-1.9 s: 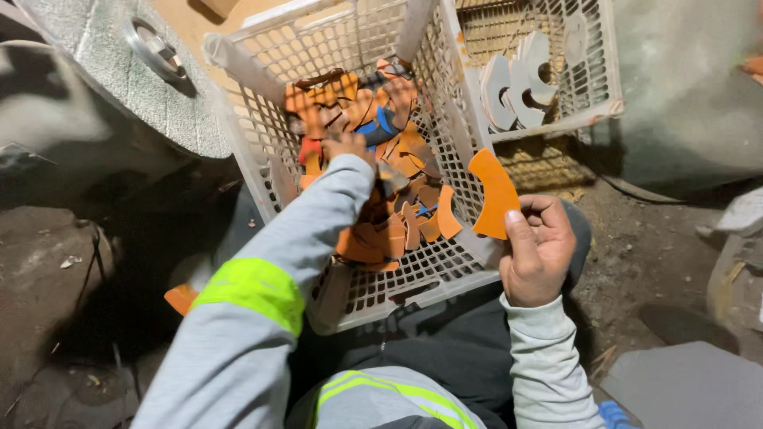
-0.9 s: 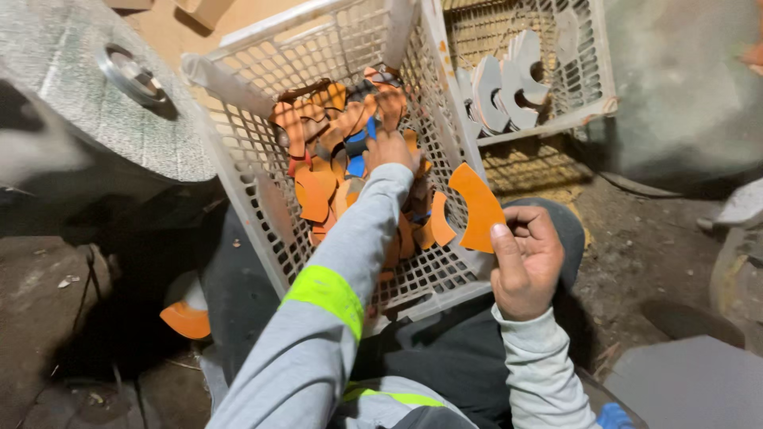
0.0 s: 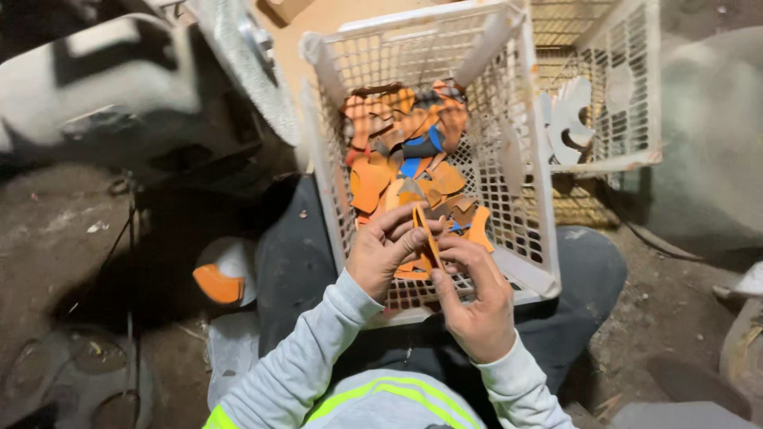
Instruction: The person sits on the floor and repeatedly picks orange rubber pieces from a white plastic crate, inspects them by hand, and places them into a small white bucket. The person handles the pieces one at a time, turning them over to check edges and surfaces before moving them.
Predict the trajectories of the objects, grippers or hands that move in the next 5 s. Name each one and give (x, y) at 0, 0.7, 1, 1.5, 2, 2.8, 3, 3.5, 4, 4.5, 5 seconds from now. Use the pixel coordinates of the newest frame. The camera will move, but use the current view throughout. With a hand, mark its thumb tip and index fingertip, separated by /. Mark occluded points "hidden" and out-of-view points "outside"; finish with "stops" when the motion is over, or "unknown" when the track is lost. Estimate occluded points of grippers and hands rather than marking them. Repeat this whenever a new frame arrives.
curved orange rubber piece: (430, 238) (415, 254) (420, 250) (423, 248) (469, 211) hidden hidden hidden hidden hidden hidden
curved orange rubber piece: (421, 232) (410, 254) (414, 252) (418, 251) (424, 255) (356, 249) (348, 249) (385, 230) (376, 227) (379, 237) (370, 258)
pale orange rubber piece: hidden hidden hidden hidden hidden hidden hidden (424, 226) (447, 227) (418, 243) (406, 260)
pale orange rubber piece: hidden hidden hidden hidden hidden hidden hidden (418, 252) (409, 265) (413, 248) (403, 263)
left hand: (422, 228)/(425, 201) (405, 232)/(411, 208) (384, 233)/(400, 207) (393, 233)/(398, 204) (418, 227)/(420, 199) (352, 236)/(360, 203) (347, 242)/(354, 209) (414, 236)/(400, 215) (405, 229)/(405, 214) (405, 232)/(408, 217) (382, 235)/(400, 218)
right hand: (435, 270)/(442, 252) (414, 307)/(421, 268) (431, 292)/(432, 256) (463, 263)/(436, 247) (489, 248)/(486, 226) (411, 247)/(414, 235) (408, 252)/(411, 234) (423, 235)/(427, 223) (450, 234)/(430, 230) (418, 263)/(419, 228) (407, 297)/(417, 253)

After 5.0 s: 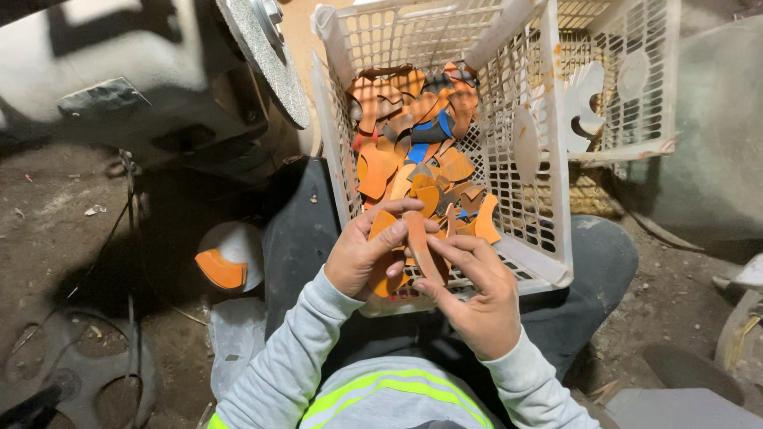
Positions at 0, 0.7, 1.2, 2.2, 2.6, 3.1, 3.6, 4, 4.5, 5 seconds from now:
curved orange rubber piece: (384, 244) (393, 238) (402, 267) (375, 265) (390, 257) (431, 246) (367, 264) stops
pale orange rubber piece: (422, 247) (456, 243) (438, 244) (411, 257) (430, 256) (462, 239) hidden hidden hidden hidden
pale orange rubber piece: (418, 250) (425, 229) (434, 246) (406, 260) (426, 258) (458, 241) hidden hidden hidden hidden
left hand: (398, 221)/(416, 204) (414, 217)/(421, 212) (420, 225)/(431, 205) (377, 218)/(396, 207) (412, 236)/(423, 212) (457, 235)/(454, 199) (394, 261)/(405, 254) (387, 263)/(402, 258) (392, 271)/(406, 269) (389, 270)/(404, 264)
right hand: (422, 285)/(434, 240) (485, 243)/(476, 237) (440, 267)/(448, 240) (440, 307)/(435, 281) (436, 303)/(442, 287) (467, 276)/(474, 258) (389, 180)/(374, 151) (459, 174)/(453, 161) (365, 181)/(375, 163) (387, 200)/(379, 179)

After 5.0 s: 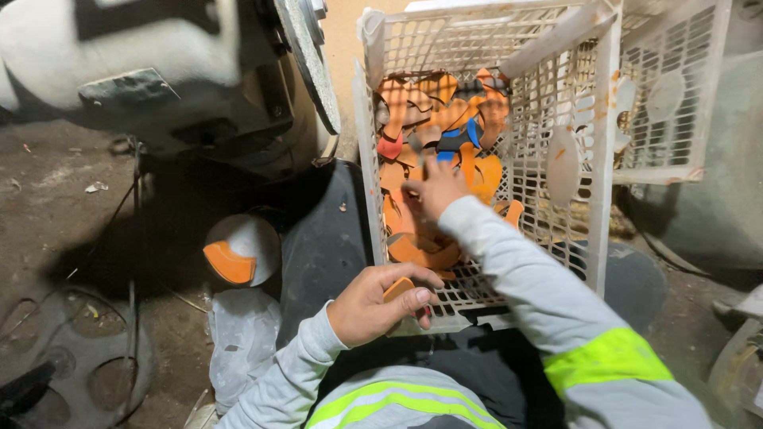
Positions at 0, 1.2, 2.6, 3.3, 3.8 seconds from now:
curved orange rubber piece: (398, 290) (342, 273) (503, 194) (505, 192) (509, 187)
left hand: (426, 295)/(438, 288) (356, 235)/(371, 228) (437, 187)/(432, 184) (434, 231)/(429, 225) (469, 248)/(464, 230)
right hand: (412, 210)/(406, 187) (432, 232)/(432, 210) (526, 210)/(524, 192) (522, 208)/(522, 191) (518, 206)/(517, 191)

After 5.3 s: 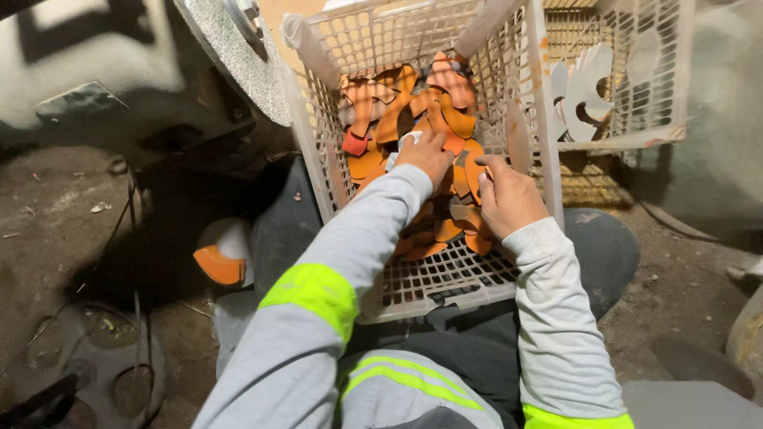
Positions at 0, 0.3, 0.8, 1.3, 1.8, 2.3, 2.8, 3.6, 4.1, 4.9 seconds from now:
curved orange rubber piece: (473, 174) (475, 171) (452, 216) (423, 233) (447, 236) (478, 223) hidden hidden hidden hidden
curved orange rubber piece: hidden (449, 140) (431, 202) (417, 229) (413, 239) (349, 208) (319, 258) (337, 269) (407, 230) (392, 262)
curved orange rubber piece: hidden hidden hidden hidden hidden hidden hidden hidden (414, 222) (397, 259)
left hand: (436, 168)/(444, 159) (450, 142)/(444, 128) (419, 190)/(426, 182) (403, 213)/(416, 197) (395, 209)/(399, 204) (312, 179)/(324, 171) (306, 220)/(325, 215) (324, 239)/(340, 231) (365, 215)/(373, 203) (368, 228)/(386, 211)
right hand: (482, 175)/(480, 159) (491, 167)/(495, 167) (428, 231)/(460, 184) (428, 261)/(431, 231) (470, 240)/(458, 229) (497, 234)/(496, 216) (391, 190)/(388, 185) (380, 159)/(377, 148) (443, 237)/(455, 229) (413, 311)/(416, 278)

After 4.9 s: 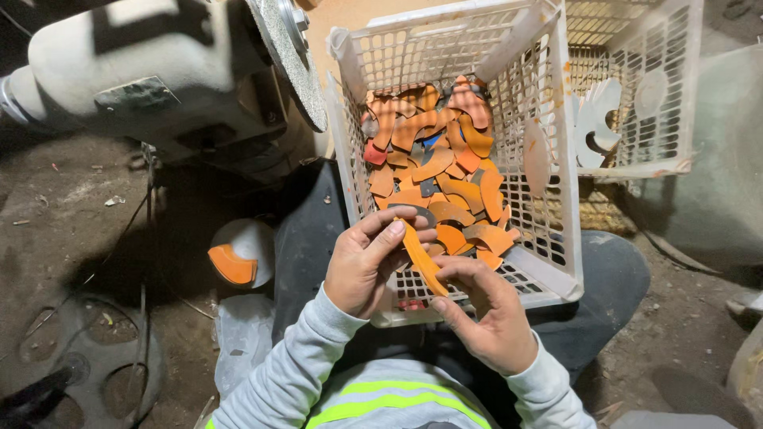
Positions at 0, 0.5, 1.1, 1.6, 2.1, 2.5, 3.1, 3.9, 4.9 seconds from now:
curved orange rubber piece: (418, 259) (418, 268) (417, 271) (423, 247) (419, 246) (426, 233) (426, 249) (428, 255) (443, 254)
curved orange rubber piece: (423, 256) (422, 267) (420, 270) (426, 247) (422, 246) (429, 233) (430, 249) (468, 242) (474, 243)
curved orange rubber piece: hidden hidden hidden hidden (465, 135) (444, 214) (434, 248) (474, 241) (479, 241)
left hand: (399, 224)/(414, 211) (411, 253)/(425, 223) (402, 239)/(423, 220) (414, 232)/(421, 206) (402, 227)/(414, 202) (420, 219)/(426, 190) (413, 221)/(423, 201) (428, 236)/(433, 208) (426, 224)/(429, 218)
right hand: (437, 307)/(441, 274) (427, 319)/(431, 289) (434, 318)/(436, 279) (450, 261)/(451, 241) (465, 152)/(476, 138) (450, 233)/(456, 214) (475, 260)/(459, 237) (501, 265)/(484, 248) (506, 256)/(503, 254)

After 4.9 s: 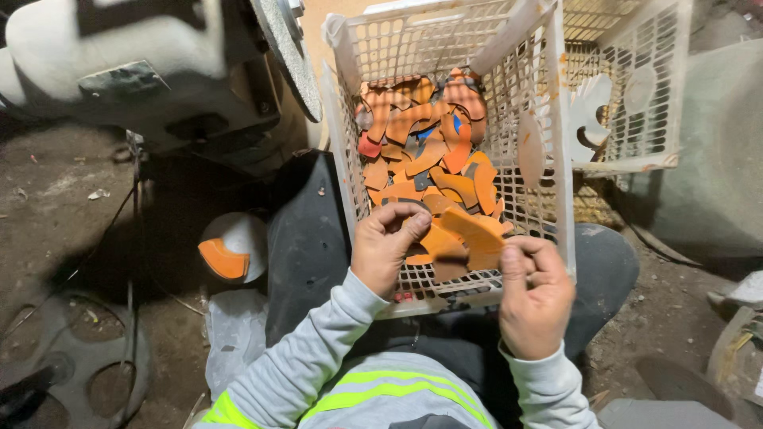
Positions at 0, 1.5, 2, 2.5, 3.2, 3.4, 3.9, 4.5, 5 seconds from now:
curved orange rubber piece: (442, 247) (302, 278) (199, 279) (218, 267) (227, 259) stops
curved orange rubber piece: (473, 236) (313, 276) (199, 277) (219, 266) (227, 258) stops
curved orange rubber piece: (478, 234) (318, 275) (200, 275) (220, 264) (228, 256) stops
left hand: (425, 216)/(429, 210) (288, 284)/(282, 235) (180, 287)/(168, 275) (204, 269)/(195, 263) (228, 227)/(218, 214) (414, 214)/(417, 187) (445, 175)/(442, 170) (416, 194)/(414, 189) (439, 176)/(448, 165)
right hand: (506, 249)/(503, 247) (313, 326)/(303, 293) (230, 341)/(198, 304) (331, 299)/(317, 273) (506, 239)/(500, 224) (533, 241)/(527, 232) (521, 246)/(518, 235) (532, 242)/(529, 231) (491, 222)/(489, 207)

